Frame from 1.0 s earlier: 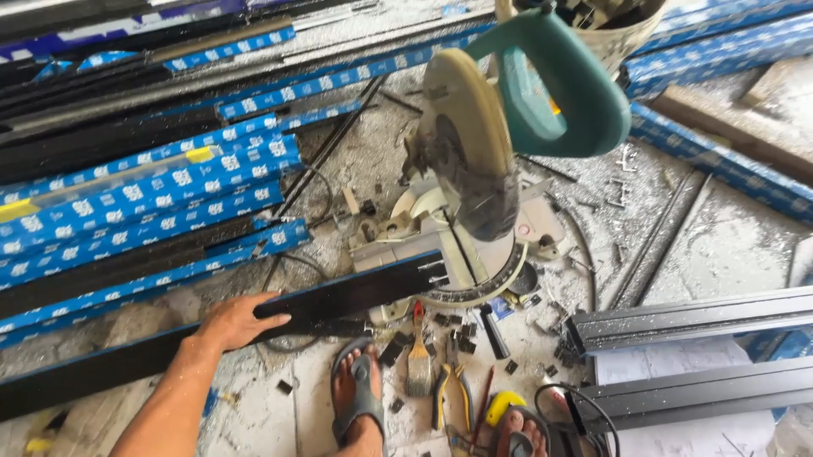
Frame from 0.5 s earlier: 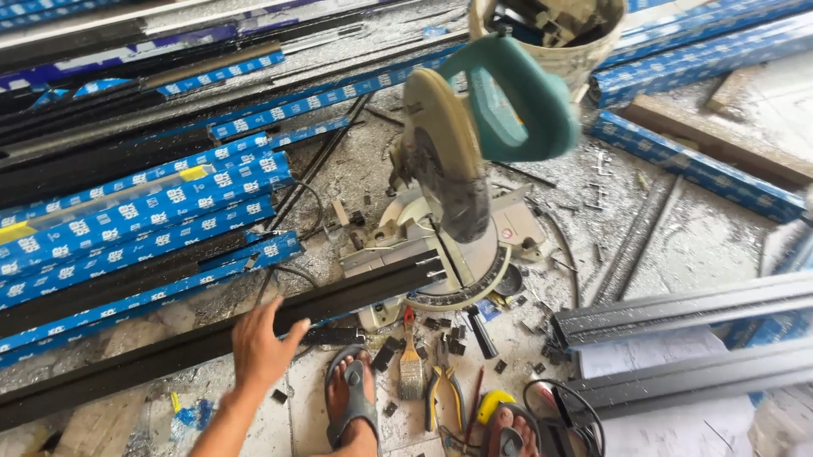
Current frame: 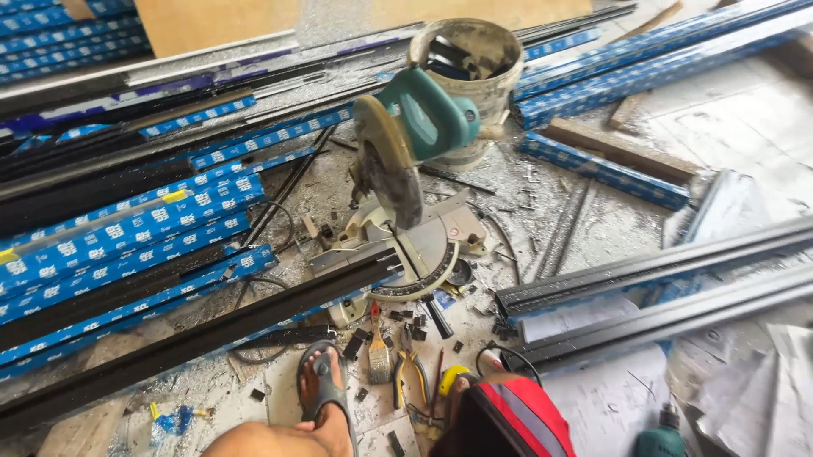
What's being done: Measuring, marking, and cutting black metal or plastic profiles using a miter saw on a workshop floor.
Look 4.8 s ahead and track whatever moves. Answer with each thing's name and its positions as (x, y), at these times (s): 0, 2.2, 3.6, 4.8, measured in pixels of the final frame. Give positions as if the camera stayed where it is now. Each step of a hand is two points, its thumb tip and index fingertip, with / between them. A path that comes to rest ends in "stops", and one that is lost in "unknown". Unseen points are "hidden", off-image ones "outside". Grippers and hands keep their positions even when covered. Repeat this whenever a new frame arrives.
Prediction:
long black profile with blue film: (191, 343) (160, 373) outside (244, 249)
left hand: (328, 361)/(328, 368) (167, 379)/(161, 381) outside (253, 310)/(227, 237)
right hand: (354, 441)/(359, 417) (623, 388)/(605, 350) (407, 343)/(387, 300) outside

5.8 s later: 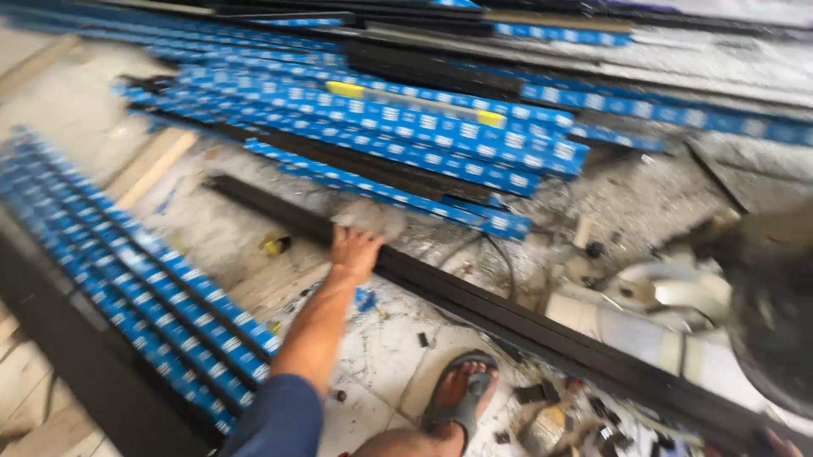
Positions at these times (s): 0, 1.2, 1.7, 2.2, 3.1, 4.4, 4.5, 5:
long black profile with blue film: (419, 279) (459, 277) (412, 260) (391, 247) (583, 294) stops
yellow tape measure: hidden hidden hidden hidden outside (568, 428) (571, 429) (605, 430)
left hand: (378, 252)/(383, 241) (528, 373)/(526, 348) (428, 261)/(412, 271) (394, 253)/(390, 264) outside/(538, 450) (618, 420)/(604, 407) (622, 425)/(607, 404) (677, 450)/(666, 409)
right hand: (744, 425)/(743, 428) outside (677, 388)/(720, 364) (659, 406)/(711, 373) outside outside outside (665, 442)/(665, 417)

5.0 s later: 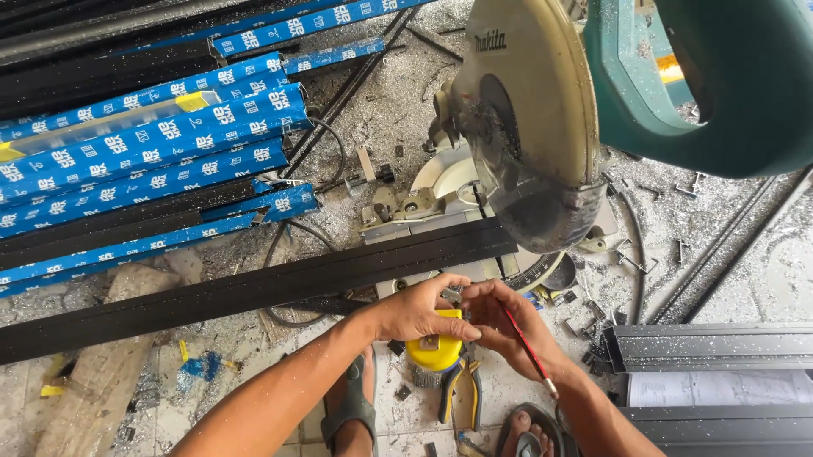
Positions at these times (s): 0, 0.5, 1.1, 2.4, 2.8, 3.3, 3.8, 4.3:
yellow tape measure: (434, 345) (365, 319) (340, 322) stops
red pencil: (527, 345) (547, 277) (587, 271) hidden (497, 244) stops
left hand: (474, 334)/(474, 288) (391, 280)/(373, 257) (356, 277)/(355, 268) stops
right hand: (469, 329)/(466, 303) (522, 249)/(525, 239) (525, 233)/(499, 244) (488, 233)/(478, 225) (476, 247)/(466, 239) (473, 254)/(465, 247) stops

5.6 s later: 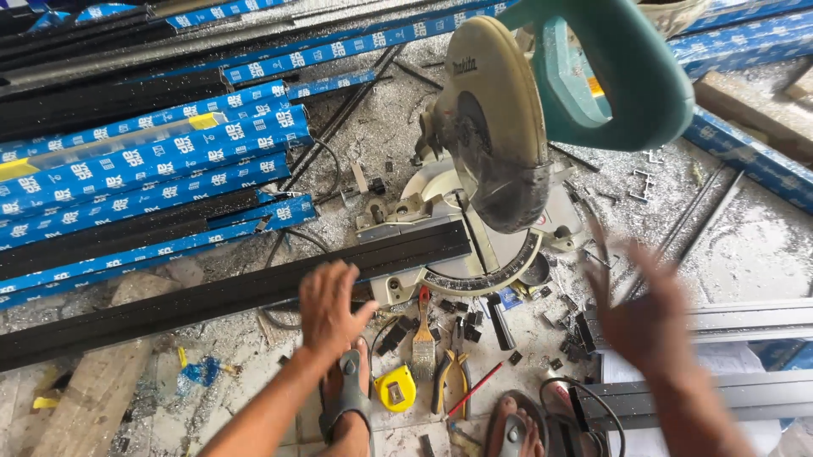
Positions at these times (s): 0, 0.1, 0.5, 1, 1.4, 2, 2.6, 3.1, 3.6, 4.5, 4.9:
miter saw with teal handle: (508, 121) (508, 121) (511, 124) (514, 164) (515, 180) (512, 188) stops
left hand: (377, 303)/(353, 266) (367, 294)/(334, 242) (392, 278)/(357, 229) stops
right hand: (588, 274)/(612, 252) (648, 164)/(705, 92) (581, 75)/outside (583, 181)/(616, 68) (583, 213)/(623, 124) (578, 229)/(620, 150) (578, 235)/(619, 157) (578, 237)/(618, 160) stops

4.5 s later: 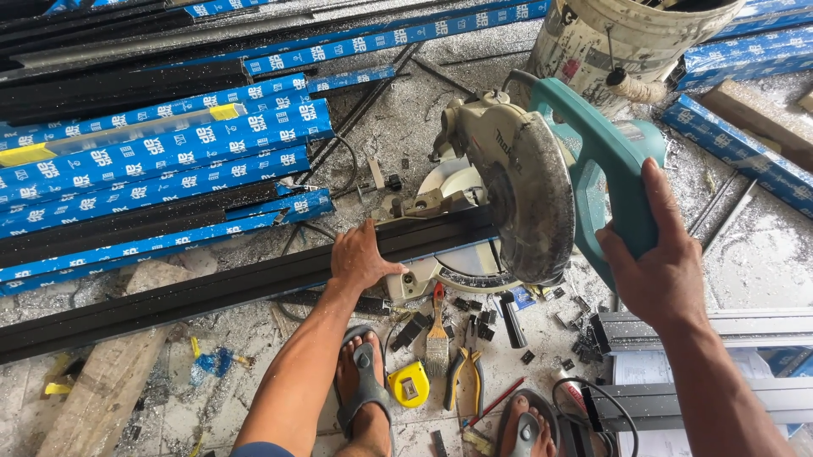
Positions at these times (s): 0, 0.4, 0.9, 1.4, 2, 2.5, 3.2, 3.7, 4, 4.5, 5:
right hand: (608, 236)/(654, 162) (606, 237)/(654, 165) (606, 238)/(651, 170) (604, 242)/(651, 175) (604, 243)/(653, 176) (604, 243)/(651, 176) (617, 210)/(662, 119) (614, 224)/(657, 143) (610, 231)/(655, 155) (609, 235)/(655, 162) (605, 239)/(653, 169)

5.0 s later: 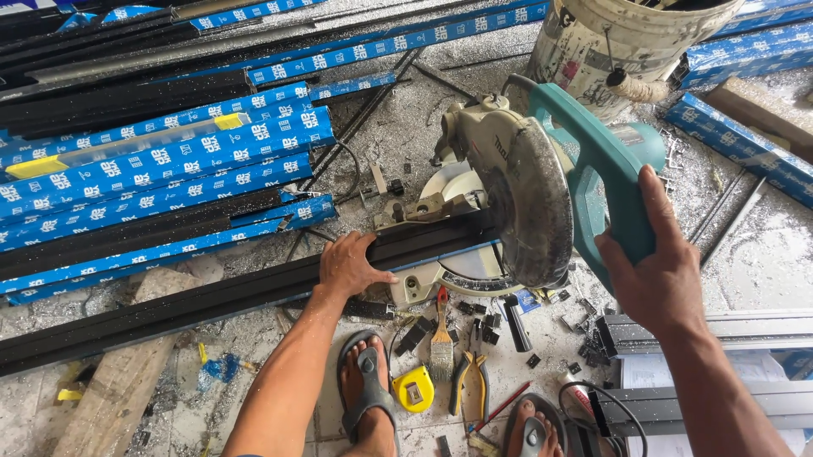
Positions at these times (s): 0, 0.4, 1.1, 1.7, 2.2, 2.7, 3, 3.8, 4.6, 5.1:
long black profile with blue film: (229, 297) (229, 296) (229, 296) (229, 295) (183, 307) (162, 319) (226, 299) (253, 311) (257, 314) (260, 318)
miter saw with teal handle: (533, 194) (534, 195) (534, 196) (537, 183) (533, 142) (544, 145) stops
yellow and black pliers: (470, 371) (470, 371) (470, 371) (470, 371) (470, 371) (470, 371) (470, 371) (505, 332) (503, 324) (501, 316)
left hand: (398, 279)/(373, 235) (398, 279)/(373, 234) (398, 279)/(373, 235) (398, 279)/(373, 234) (382, 284)/(361, 245) (373, 294)/(350, 257) (375, 293)/(354, 251) (373, 295)/(348, 281) (365, 308)/(357, 273) (374, 313)/(363, 304)
right hand: (605, 241)/(652, 169) (604, 245)/(652, 177) (603, 247)/(649, 180) (616, 219)/(653, 130) (538, 104)/(543, 6) (495, 253)/(478, 209) (508, 373)/(501, 345) (501, 360)/(496, 357) (497, 355)/(511, 364) (493, 345)/(496, 345)

